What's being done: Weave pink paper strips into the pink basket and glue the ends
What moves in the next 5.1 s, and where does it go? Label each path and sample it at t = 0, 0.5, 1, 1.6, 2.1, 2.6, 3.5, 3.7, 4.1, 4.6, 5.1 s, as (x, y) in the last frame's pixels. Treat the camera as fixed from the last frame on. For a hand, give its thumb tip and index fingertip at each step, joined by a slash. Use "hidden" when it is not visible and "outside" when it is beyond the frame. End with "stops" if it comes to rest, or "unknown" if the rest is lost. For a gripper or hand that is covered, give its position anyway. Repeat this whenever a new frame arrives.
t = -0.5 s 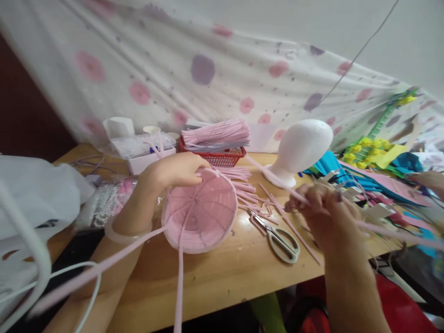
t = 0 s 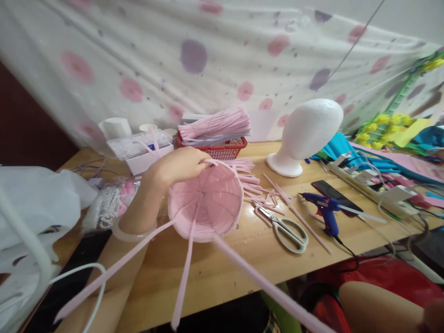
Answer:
pink woven basket: (205, 201) (217, 203) stops
long pink strip: hidden hidden (258, 231) (255, 225) (255, 225) (255, 225) (252, 226) (253, 227) (253, 225) (249, 234) (248, 235)
left hand: (211, 164)/(212, 169) (228, 169)/(224, 175) (231, 162)/(221, 177) (231, 161)/(221, 174) (229, 162)/(220, 174) stops

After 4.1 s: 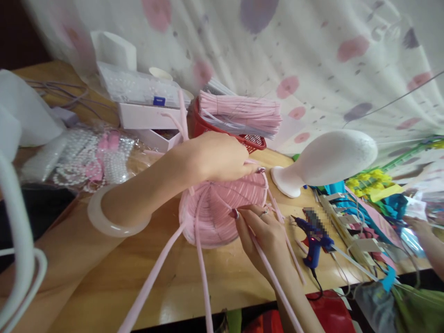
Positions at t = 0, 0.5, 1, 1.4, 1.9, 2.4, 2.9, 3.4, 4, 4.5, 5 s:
long pink strip: (257, 246) (242, 249) (238, 247) (237, 245) (243, 232) (246, 236) (240, 229) (245, 238) (243, 241) (241, 250) (241, 250)
right hand: (239, 215)/(230, 218) (223, 217)/(218, 221) (222, 215)/(217, 222) (218, 211)/(217, 220) (225, 218)/(220, 221) (226, 220)/(225, 226) (222, 223)/(222, 232) (233, 231)/(233, 243) (229, 234)/(229, 248) (233, 250)/(231, 252) (238, 249)/(232, 254)

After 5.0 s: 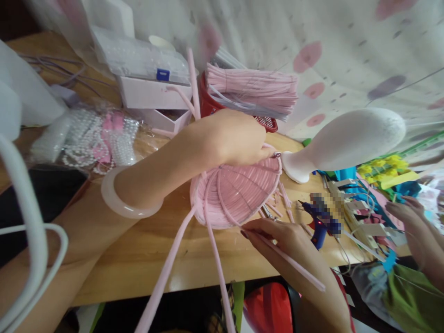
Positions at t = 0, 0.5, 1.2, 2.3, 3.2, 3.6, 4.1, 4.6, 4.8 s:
pink woven basket: (233, 187) (232, 187) (232, 187) (226, 183) (224, 186) (221, 186) stops
long pink strip: (250, 231) (247, 231) (244, 229) (216, 227) (212, 229) (207, 227) (201, 226) stops
left hand: (273, 147)/(246, 154) (271, 148)/(246, 155) (270, 151)/(242, 156) (221, 176)/(214, 184) (209, 190)/(206, 201) (204, 188)/(205, 190) (204, 186)/(205, 187) (202, 185)/(203, 188) (202, 183)/(203, 185)
right hand: (248, 230)/(241, 235) (243, 228)/(236, 236) (240, 227)/(238, 239) (262, 189)/(257, 175) (257, 192)/(255, 174) stops

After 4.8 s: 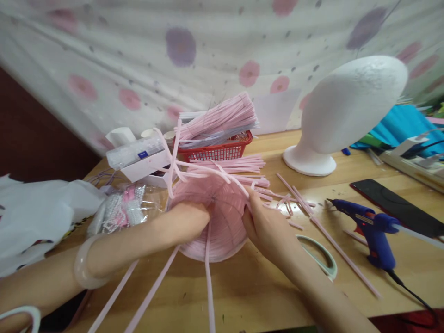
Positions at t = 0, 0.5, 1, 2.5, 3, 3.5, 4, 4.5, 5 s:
left hand: (196, 217)/(202, 219) (197, 215)/(199, 220) (198, 212)/(199, 217) (190, 228)/(194, 234) (191, 224)/(195, 231) unknown

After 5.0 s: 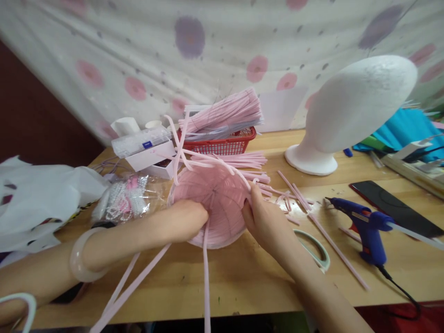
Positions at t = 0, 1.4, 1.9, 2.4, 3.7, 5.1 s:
pink woven basket: (211, 203) (213, 203) (223, 179) (233, 172) (229, 179) (230, 184)
long pink strip: (205, 250) (207, 256) (214, 220) (218, 203) (218, 209) (226, 220)
left hand: (189, 222)/(197, 229) (213, 220)/(195, 225) unknown
right hand: (248, 204)/(247, 189) (248, 202)/(243, 188) (263, 189)/(260, 175) (266, 186)/(266, 172) (260, 189)/(258, 181) (258, 185)/(263, 171)

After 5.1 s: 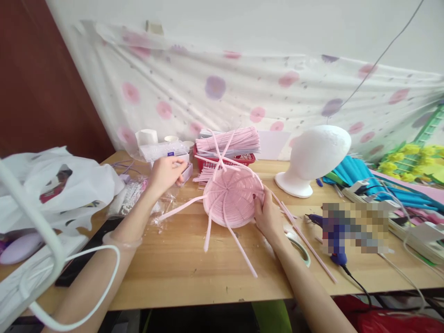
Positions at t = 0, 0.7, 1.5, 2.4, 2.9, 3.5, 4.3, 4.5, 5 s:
long pink strip: (228, 227) (237, 234) (233, 231) (239, 240) stops
left hand: (188, 170)/(189, 164) (185, 127)/(185, 121) (236, 172)/(246, 170) (249, 180)/(255, 182) (251, 180)/(257, 180) stops
right hand: (257, 198)/(260, 188) (259, 196)/(267, 187) (243, 201)/(236, 198) (236, 212)/(227, 211) (236, 214)/(227, 213) (236, 214)/(227, 216) (236, 217)/(224, 215) stops

